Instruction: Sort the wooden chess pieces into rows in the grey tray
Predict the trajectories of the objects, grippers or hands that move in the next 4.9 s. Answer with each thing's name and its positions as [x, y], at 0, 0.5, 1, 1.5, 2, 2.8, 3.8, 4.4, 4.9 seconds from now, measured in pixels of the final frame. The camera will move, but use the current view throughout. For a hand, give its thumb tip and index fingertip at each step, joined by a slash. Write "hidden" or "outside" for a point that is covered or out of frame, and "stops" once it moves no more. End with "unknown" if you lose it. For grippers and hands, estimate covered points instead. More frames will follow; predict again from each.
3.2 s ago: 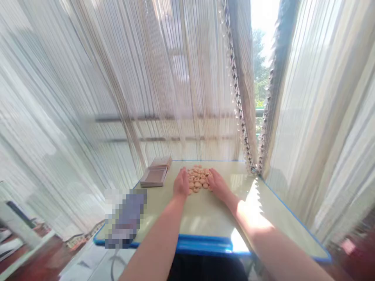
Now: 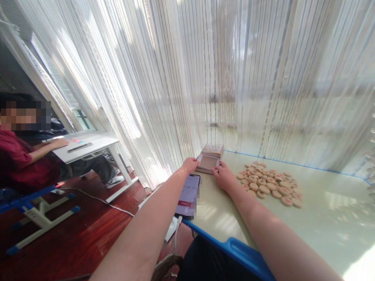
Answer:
grey tray: [207, 162] [208, 163] [209, 161] [205, 159] [240, 172] [283, 224] [280, 225] stops
left hand: [199, 163]/[200, 165] [199, 164]/[198, 169] [199, 162]/[199, 167] [197, 159]/[193, 154] [227, 166]/[226, 158] [262, 180]/[260, 185] [261, 170]/[260, 175] [258, 172]/[258, 173] [256, 174]/[252, 174]
right hand: [213, 169]/[212, 170] [214, 167]/[214, 162] [214, 170]/[216, 157] [213, 170]/[211, 168] [264, 198]/[258, 194] [322, 273]/[313, 259] [293, 192]/[282, 181] [300, 191]/[289, 181] [297, 193]/[286, 189]

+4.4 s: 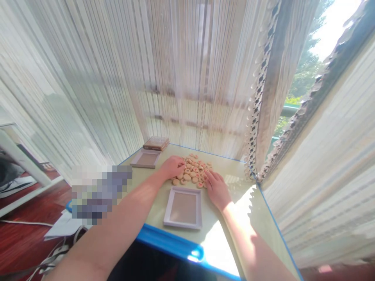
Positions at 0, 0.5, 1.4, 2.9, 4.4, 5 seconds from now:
left hand: [185, 167]/[186, 168] [182, 169]/[182, 169] [183, 170]/[182, 172] [195, 182]/[190, 186] [178, 168]/[186, 169] [184, 171]/[191, 169]
right hand: [208, 180]/[205, 172] [206, 181]/[202, 179] [201, 182]/[196, 176] [204, 182]/[200, 180] [194, 175]/[192, 167] [194, 174]/[190, 170]

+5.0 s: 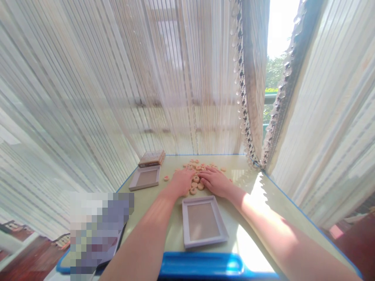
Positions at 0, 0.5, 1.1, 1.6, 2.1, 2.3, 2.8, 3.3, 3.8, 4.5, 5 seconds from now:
left hand: [190, 179]/[196, 175] [187, 178]/[190, 179] [189, 180]/[194, 183] [193, 179]/[193, 179] unknown
right hand: [201, 179]/[196, 176] [205, 179]/[203, 178] [204, 179]/[202, 177] [207, 179]/[205, 176] [207, 177]/[204, 170] [208, 182]/[206, 182] [210, 180]/[204, 179] [201, 185]/[195, 181] [200, 180]/[196, 176] stops

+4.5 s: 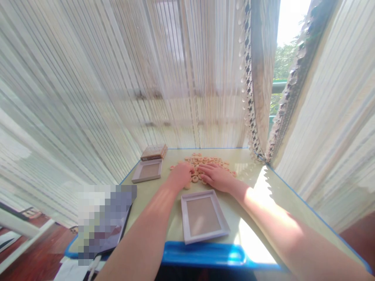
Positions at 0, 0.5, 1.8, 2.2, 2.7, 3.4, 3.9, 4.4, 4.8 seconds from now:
left hand: [189, 172]/[194, 175] [194, 175]/[196, 176] [204, 183]/[204, 182] [206, 181]/[206, 181] [203, 181]/[203, 180] [202, 175]/[200, 179] stops
right hand: [201, 176]/[195, 169] [202, 174]/[196, 170] [214, 181]/[213, 180] [213, 179]/[216, 183] [213, 177]/[211, 176] [211, 177]/[210, 174] [214, 171]/[213, 175] [220, 176]/[220, 174] [216, 174]/[220, 180]

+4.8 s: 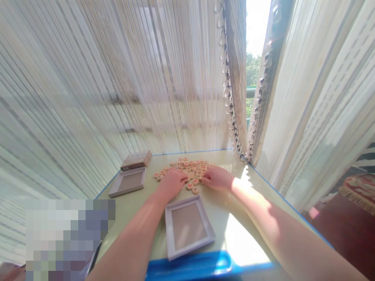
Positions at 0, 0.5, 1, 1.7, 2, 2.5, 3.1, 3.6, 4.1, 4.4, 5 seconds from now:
right hand: [203, 178]/[207, 185] [199, 177]/[196, 176] [198, 176]/[195, 178] [198, 174]/[199, 179] [198, 174]/[201, 177] [199, 174]/[196, 175] [193, 176]/[190, 173] [197, 176]/[195, 178] [200, 176]/[195, 177] [201, 176]/[196, 179] [195, 199]/[194, 200]

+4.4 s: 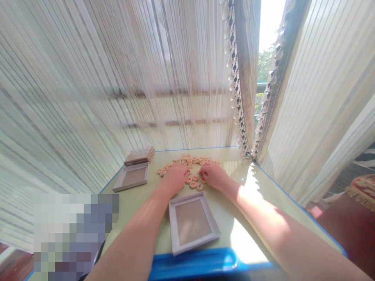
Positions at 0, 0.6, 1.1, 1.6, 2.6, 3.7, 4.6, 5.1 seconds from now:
grey tray: [193, 222] [193, 222] [200, 218] [199, 212] stops
pile of round wooden chess pieces: [192, 168] [194, 168] [194, 168] [193, 169] [193, 172] [184, 177] [191, 176] [192, 177]
left hand: [189, 173]/[190, 176] [190, 175]/[189, 179] [185, 171]/[188, 174] [186, 176]/[186, 177] [178, 170]/[177, 167] [158, 166]/[161, 160] [175, 168]/[176, 167] [174, 169]/[176, 167]
right hand: [205, 173]/[199, 176] [199, 195]/[198, 196] [205, 192]/[200, 193] [206, 188]/[203, 190] [205, 169]/[206, 161] unknown

